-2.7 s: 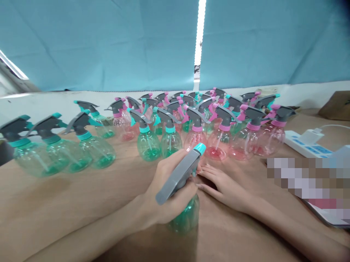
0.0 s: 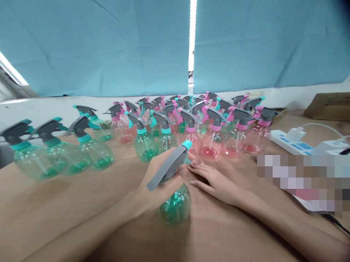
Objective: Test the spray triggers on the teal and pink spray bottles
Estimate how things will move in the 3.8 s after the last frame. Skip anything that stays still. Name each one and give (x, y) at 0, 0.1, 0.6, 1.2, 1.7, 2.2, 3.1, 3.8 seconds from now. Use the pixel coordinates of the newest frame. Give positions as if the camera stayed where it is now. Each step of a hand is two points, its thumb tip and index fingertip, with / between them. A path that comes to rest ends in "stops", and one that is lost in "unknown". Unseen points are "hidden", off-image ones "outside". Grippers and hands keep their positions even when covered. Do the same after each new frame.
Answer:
green spray bottle with gray and teal trigger: (174, 189) (174, 192) (125, 190) (107, 163) (111, 151) (116, 147) stops
green spray bottle with gray and teal trigger: (144, 139) (144, 139) (144, 139) (144, 139) (144, 139) (144, 139) (143, 142) (144, 170)
left hand: (182, 172)/(182, 171) (188, 173)/(189, 169) (139, 170)/(143, 151) (106, 147)/(113, 143) (102, 162)/(103, 162) (112, 168)/(112, 168) (120, 171)/(119, 173) (135, 177)/(128, 156)
right hand: (192, 184)/(186, 168) (192, 184)/(186, 169) (170, 194)/(167, 183) (99, 179)/(118, 152) (112, 164)/(120, 145) (116, 161)/(122, 140) (133, 148)/(147, 134) (136, 183)/(148, 159)

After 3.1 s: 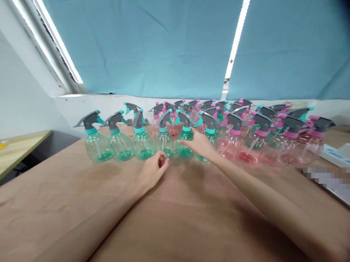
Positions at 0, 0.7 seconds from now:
green spray bottle with gray and teal trigger: (185, 137) (197, 160)
left hand: (167, 160)/(166, 161) (196, 164)/(187, 145)
right hand: (179, 141)/(188, 130) (190, 171)/(195, 151)

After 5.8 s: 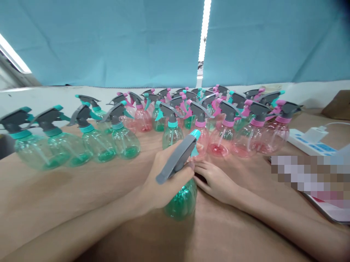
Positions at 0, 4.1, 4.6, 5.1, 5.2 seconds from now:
green spray bottle with gray and teal trigger: (180, 184) hidden (185, 192) stops

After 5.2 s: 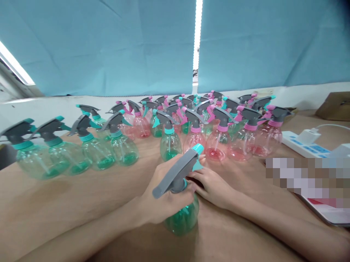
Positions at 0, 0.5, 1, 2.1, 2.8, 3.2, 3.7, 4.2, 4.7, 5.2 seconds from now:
green spray bottle with gray and teal trigger: (180, 198) (180, 198) (180, 198) hidden (147, 171) (146, 153) (147, 147) (146, 144) (144, 142) (144, 142)
pale green spray bottle with gray and teal trigger: (170, 138) (170, 138) (170, 138) (170, 138) (170, 138) (170, 138) (170, 138) (170, 138) (170, 138) (168, 149)
right hand: (190, 182)/(182, 181) (190, 181)/(183, 180) (189, 181)/(183, 182) (200, 185)/(187, 175) (140, 188)/(152, 164) (142, 164)/(151, 147) (143, 158)/(153, 143) (141, 156)/(152, 138) (167, 124)/(174, 120) (165, 127)/(170, 118)

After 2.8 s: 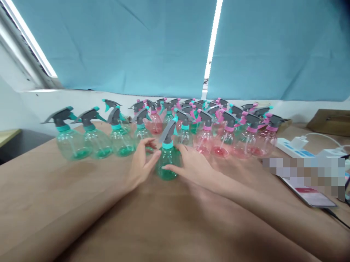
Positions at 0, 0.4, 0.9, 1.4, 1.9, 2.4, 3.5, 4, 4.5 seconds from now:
green spray bottle with gray and teal trigger: (168, 155) (164, 143) (164, 138) (163, 136) stops
pale green spray bottle with gray and teal trigger: (185, 133) (185, 133) (185, 133) (185, 133) (185, 133) (184, 141) hidden (185, 167) (188, 166)
left hand: (159, 149)/(156, 139) (158, 166)/(156, 170) (157, 168)/(159, 167) (156, 168)/(159, 167) (158, 169)/(161, 170) (163, 165)/(163, 164) unknown
right hand: (165, 166)/(173, 150) (162, 151)/(169, 139) (161, 147)/(170, 135) (160, 145)/(169, 131) (188, 119)/(193, 117) (185, 122)/(188, 116) (203, 162)/(203, 168) (204, 172)/(193, 166) (200, 174)/(191, 167)

